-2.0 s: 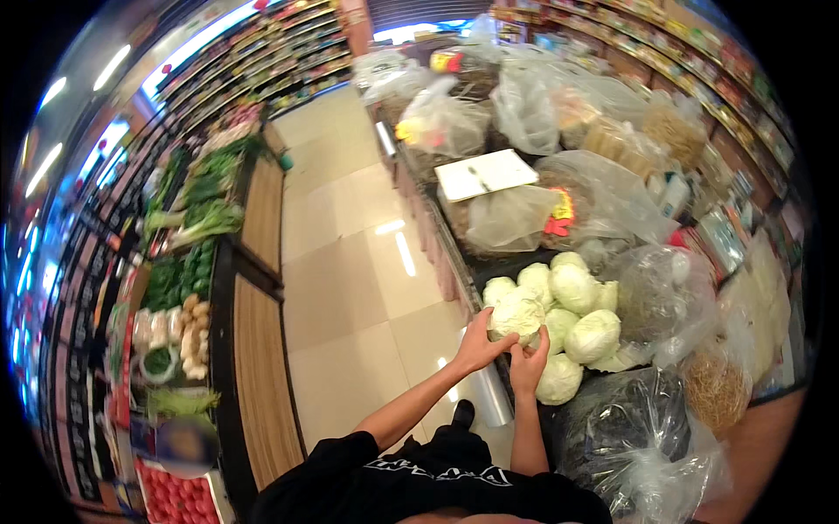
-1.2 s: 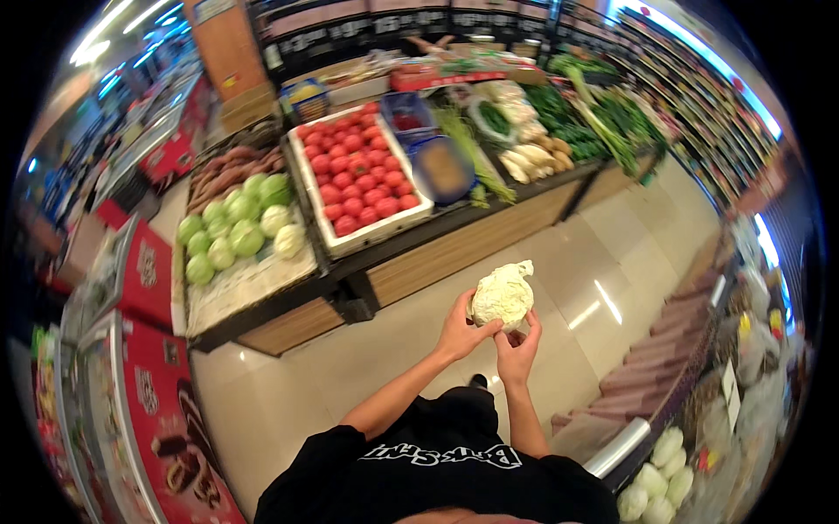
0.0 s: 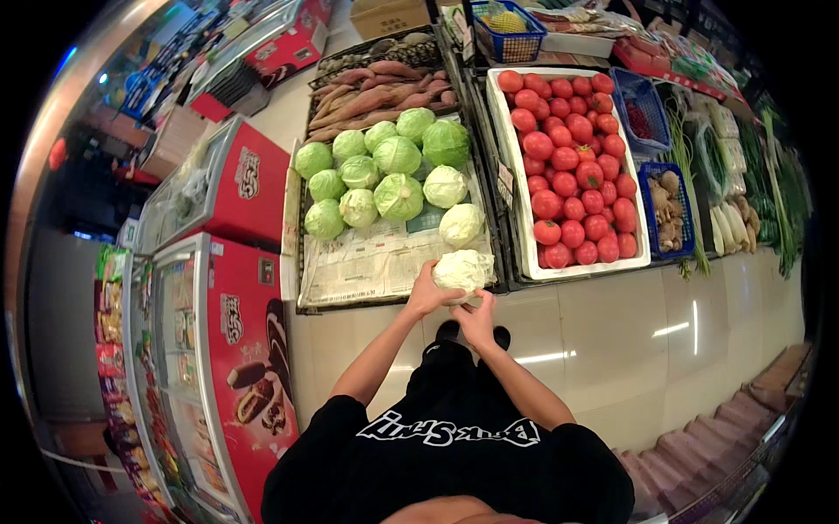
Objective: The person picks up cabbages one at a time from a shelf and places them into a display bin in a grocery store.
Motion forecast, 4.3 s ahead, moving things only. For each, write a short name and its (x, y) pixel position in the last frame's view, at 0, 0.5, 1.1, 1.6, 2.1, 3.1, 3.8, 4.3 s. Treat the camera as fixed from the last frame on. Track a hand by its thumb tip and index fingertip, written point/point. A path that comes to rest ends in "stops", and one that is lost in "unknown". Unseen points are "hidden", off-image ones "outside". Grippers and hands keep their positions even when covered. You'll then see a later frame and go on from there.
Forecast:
left hand: (460, 292)/(437, 261) (460, 277)/(458, 249) (464, 280)/(462, 249) (453, 264)/(445, 239) (515, 314)/(516, 296) (654, 521)/(660, 514) outside outside
right hand: (453, 308)/(477, 289) (457, 293)/(479, 286) (460, 287)/(481, 281) (511, 331)/(530, 330) (594, 415)/(602, 417) outside outside outside

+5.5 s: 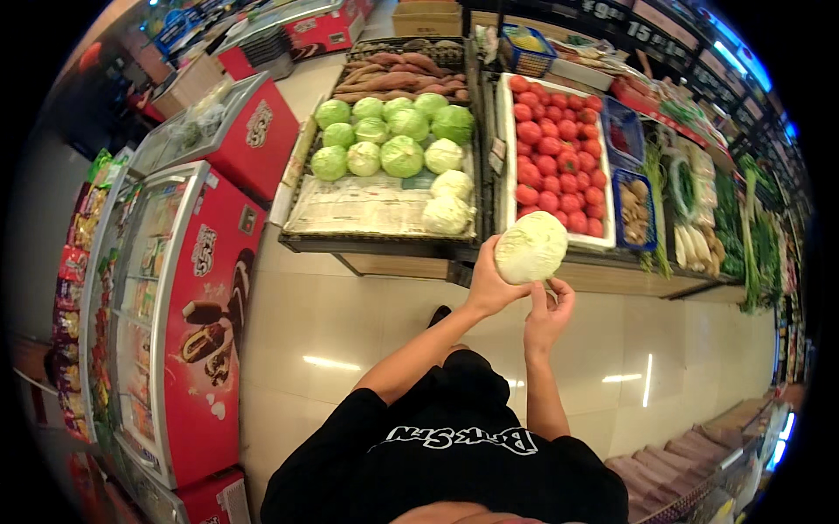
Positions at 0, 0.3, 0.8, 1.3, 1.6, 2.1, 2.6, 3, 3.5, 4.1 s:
pale oval cabbage: (531, 248) (436, 217) (401, 199) (407, 193) stops
left hand: (537, 285)/(503, 237) (439, 251)/(417, 230) (398, 231)/(386, 215) (403, 228)/(401, 202) (404, 223)/(401, 198) (399, 220)/(393, 194) (433, 220)/(421, 208) (447, 245)/(443, 231) (556, 369)/(553, 361) outside
right hand: (540, 284)/(554, 280) (455, 241)/(476, 230) (410, 220)/(430, 214) (419, 226)/(442, 219) (417, 219)/(442, 214) (410, 221)/(437, 214) (460, 272)/(472, 265) (526, 366)/(530, 369) (544, 462)/(542, 469) outside

